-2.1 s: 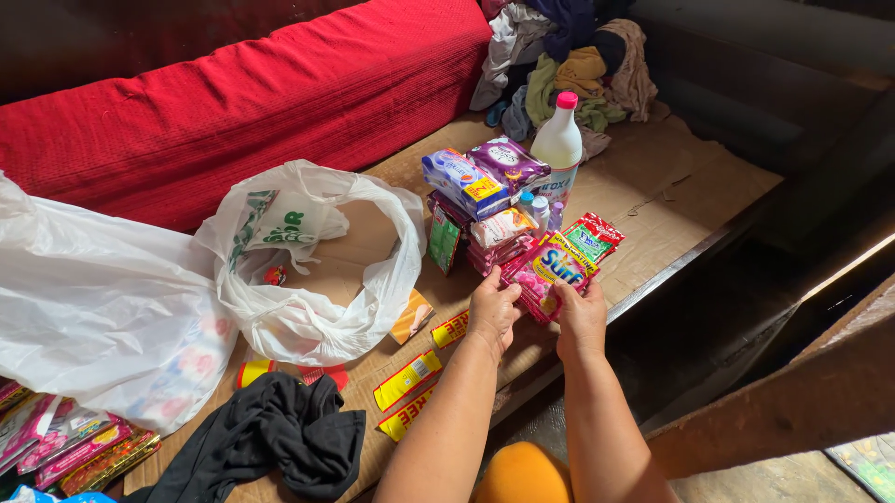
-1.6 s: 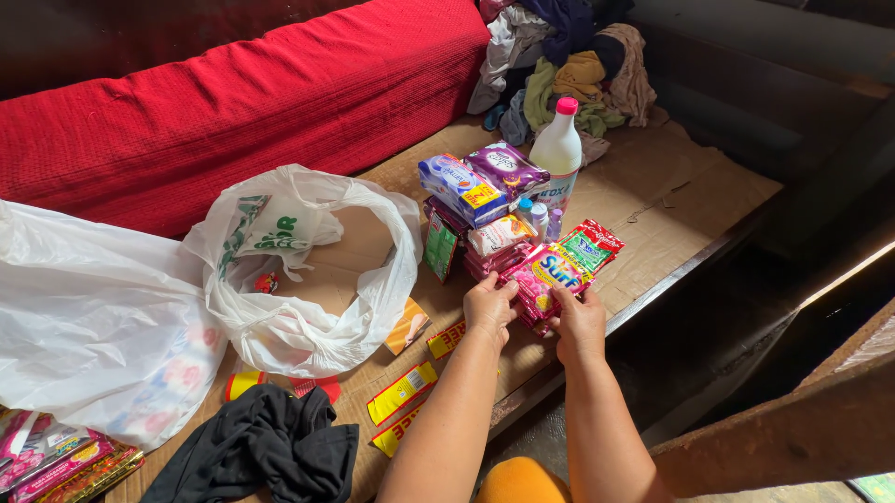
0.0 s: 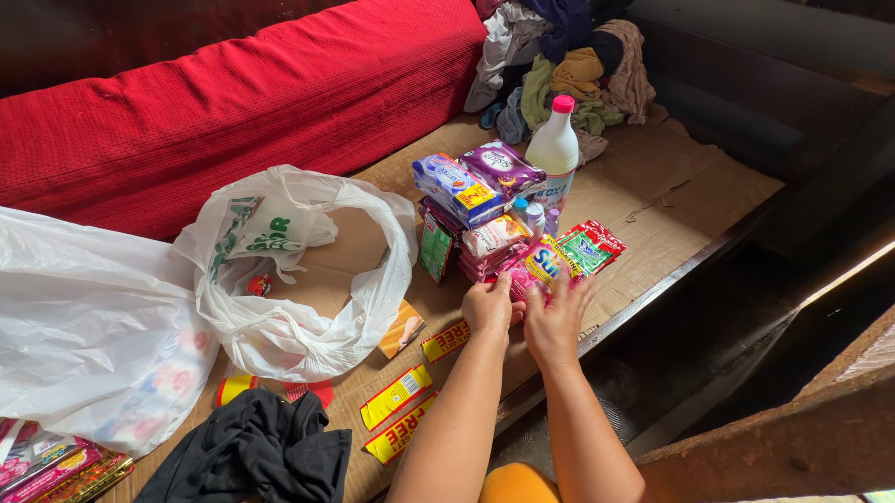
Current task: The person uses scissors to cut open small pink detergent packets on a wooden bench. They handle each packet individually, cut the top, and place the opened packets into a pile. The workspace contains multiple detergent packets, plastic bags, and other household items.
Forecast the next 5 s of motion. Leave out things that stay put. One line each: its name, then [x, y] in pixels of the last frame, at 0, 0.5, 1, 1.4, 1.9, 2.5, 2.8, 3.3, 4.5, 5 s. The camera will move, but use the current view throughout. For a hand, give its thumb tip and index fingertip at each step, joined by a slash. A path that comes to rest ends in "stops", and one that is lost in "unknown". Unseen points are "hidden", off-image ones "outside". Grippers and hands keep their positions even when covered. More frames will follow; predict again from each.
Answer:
stack of pink Surf packets: [536, 271] [543, 269] [543, 270] [537, 298] stops
white plastic bag with green print: [301, 272] [301, 272] [301, 272] [301, 272] [301, 272] [301, 272] [295, 273] [293, 279] [272, 286] [272, 286]
black cloth garment: [259, 450] [259, 450] [259, 450] [259, 450] [259, 450] [259, 450] [259, 450] [259, 450] outside [231, 485]
blue-handled scissors: hidden hidden hidden hidden hidden hidden hidden hidden [266, 458] [302, 450]
left hand: [507, 272]/[507, 286] [503, 276]/[511, 287] [494, 286]/[499, 290] [471, 313]/[473, 311] [418, 330]/[417, 323] [275, 367]/[274, 354] [224, 395]/[226, 382] [222, 414]/[224, 403] outside/[233, 435] [97, 469]/[136, 457]
right hand: [531, 288]/[566, 262] [509, 289]/[524, 260] [500, 289]/[522, 246] [506, 285]/[522, 241] [445, 312]/[482, 261] [323, 363]/[329, 304] [319, 387]/[310, 365] [324, 379]/[315, 353] [254, 480]/[246, 479] [299, 466]/[320, 433]

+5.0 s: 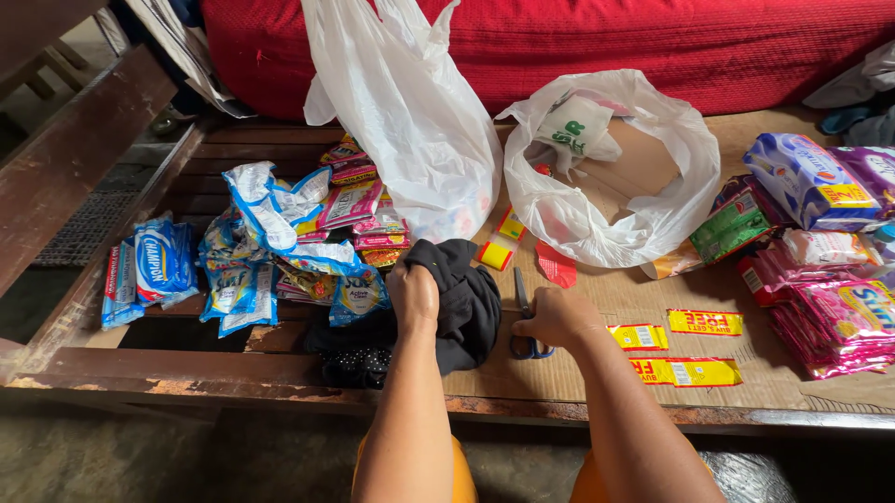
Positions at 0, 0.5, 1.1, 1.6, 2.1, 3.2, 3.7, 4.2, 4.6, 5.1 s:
black cloth garment: [441, 319] [415, 330] [426, 337] stops
blue-handled scissors: [526, 321] [532, 316] [477, 286] [477, 289] [473, 307] [464, 312] [448, 303] [429, 299] [444, 322] [444, 322]
strip of blue and white sachets: [280, 218] [280, 218] [280, 218] [280, 218] [280, 218] [256, 228] [247, 228] [256, 242] [255, 239] [259, 232]
left hand: [418, 247]/[432, 255] [473, 299]/[482, 263] [428, 262]/[431, 248] [392, 261]/[378, 244] [384, 238]/[365, 217] [289, 273]/[260, 249] [286, 272]/[254, 256] [326, 227]/[300, 199] [300, 224]/[278, 196] [231, 233]/[229, 233]
right hand: [518, 331]/[539, 319] [525, 313]/[541, 309] [478, 301]/[492, 296] [476, 302]/[493, 298] [469, 326]/[482, 297] [470, 330]/[467, 303] [452, 327]/[450, 299] [429, 320]/[432, 299] [402, 310]/[395, 252] [400, 319]/[393, 257]

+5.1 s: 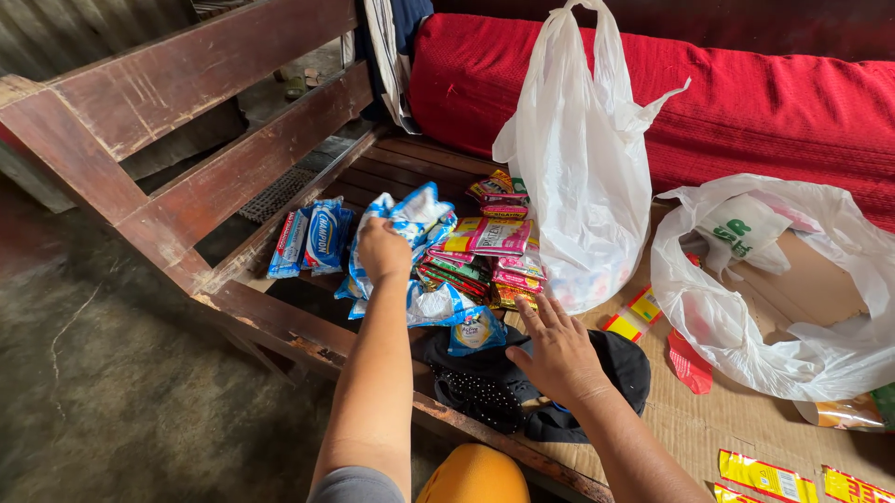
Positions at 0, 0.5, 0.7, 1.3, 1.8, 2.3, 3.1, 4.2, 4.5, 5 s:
blue-handled scissors: [565, 371] [565, 371] [565, 371] [565, 371] [565, 371] [571, 363] [584, 381] [688, 364] [674, 358] [678, 352]
strip of blue and white sachets: [407, 231] [383, 237] [386, 235] [386, 244] stops
folded strip of pink Surf packets with yellow tag: [519, 271] [519, 271] [519, 271] [519, 271] [519, 271] [533, 288] [527, 295] [599, 297] [595, 290] [609, 300]
left hand: [389, 225]/[387, 224] [354, 244]/[349, 244] [372, 242]/[342, 234] [509, 264]/[512, 247] [512, 275]/[518, 245] [520, 293]/[514, 290] [534, 294]/[502, 274] [562, 289]/[582, 279] [550, 278]/[577, 274] [575, 289]/[591, 271]
right hand: [509, 351]/[521, 292] [520, 358]/[531, 304] [528, 360]/[537, 305] [559, 383]/[570, 324] [560, 389]/[571, 329] [566, 397]/[575, 380] [590, 393]/[581, 383] [673, 386]/[658, 375] [670, 385]/[647, 375] [670, 379]/[647, 366]

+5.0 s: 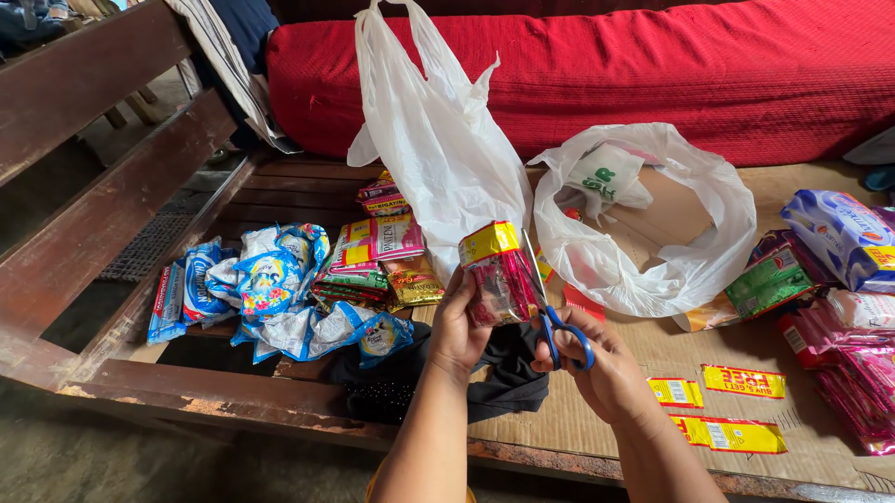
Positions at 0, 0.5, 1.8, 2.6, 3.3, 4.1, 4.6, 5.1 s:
blue-handled scissors: [550, 310] [545, 311] [570, 298] [556, 304] [563, 305] [560, 307] [547, 315] [547, 321]
folded strip of pink Surf packets with yellow tag: [498, 275] [500, 280] [518, 281] [504, 281] [504, 288] [498, 291] [496, 295] [497, 300]
left hand: [467, 273]/[479, 252] [476, 268]/[482, 248] [512, 274]/[507, 247] [497, 278]/[483, 238] [491, 268]/[499, 254] [492, 280]/[491, 258] [471, 269]/[479, 254] [477, 274]/[484, 261]
right hand: [560, 333]/[542, 326] [556, 334]/[540, 327] [580, 313]/[562, 311] [561, 324]/[550, 318] [579, 326]/[559, 319] [578, 329]/[552, 322] [571, 337]/[545, 332] [573, 346]/[546, 337]

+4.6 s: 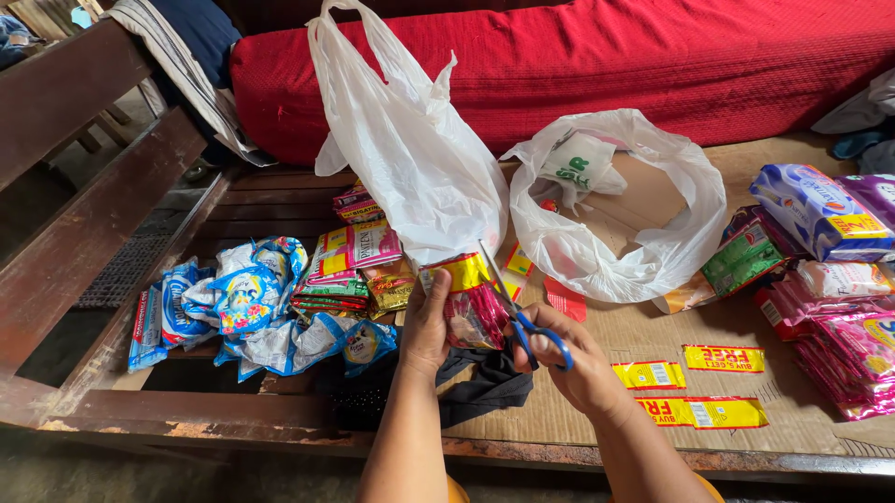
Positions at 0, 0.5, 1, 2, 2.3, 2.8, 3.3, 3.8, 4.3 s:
blue-handled scissors: [517, 317] [517, 324] [513, 333] [516, 331] [525, 332] [550, 329] [553, 315] [563, 288] [605, 281]
folded strip of pink Surf packets with yellow tag: [470, 300] [471, 306] [470, 301] [472, 323] [471, 325] [459, 330] [457, 328] [494, 323] [538, 365]
left hand: [440, 278]/[449, 261] [446, 282]/[454, 267] [460, 291]/[440, 249] [457, 299]/[458, 297] [443, 301]/[456, 297] [401, 291]/[412, 290] [399, 287]/[408, 289] [425, 301]/[451, 310] [493, 304]/[510, 283]
right hand: [539, 339]/[517, 335] [541, 348]/[518, 340] [526, 363]/[514, 350] [535, 350]/[521, 350] [549, 351]/[530, 344] [571, 343]/[555, 347] [547, 327]/[541, 315] [536, 306]/[548, 291] [574, 317]/[583, 283]

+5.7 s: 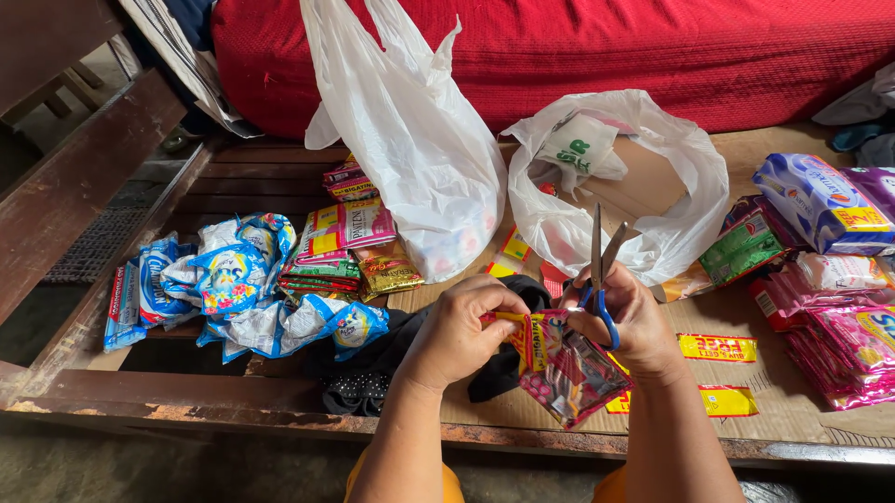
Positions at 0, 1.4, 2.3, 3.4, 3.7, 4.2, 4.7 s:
blue-handled scissors: [597, 286] [598, 293] [676, 282] [656, 263] [636, 238] [544, 298] [533, 317]
folded strip of pink Surf packets with yellow tag: [562, 363] [531, 338] [577, 327] [570, 320] [531, 352] [511, 355] [505, 372]
left hand: [513, 327]/[519, 312] [497, 299]/[490, 288] [526, 307]/[523, 282] [529, 341]/[538, 324] [519, 333]/[532, 312] [509, 328]/[515, 321] [502, 339]/[512, 327]
right hand: [569, 322]/[581, 285] [560, 321]/[592, 277] [626, 305]/[668, 271] [633, 259]/[661, 245] [606, 263]/[649, 245] [527, 331]/[544, 296] [529, 330]/[531, 302]

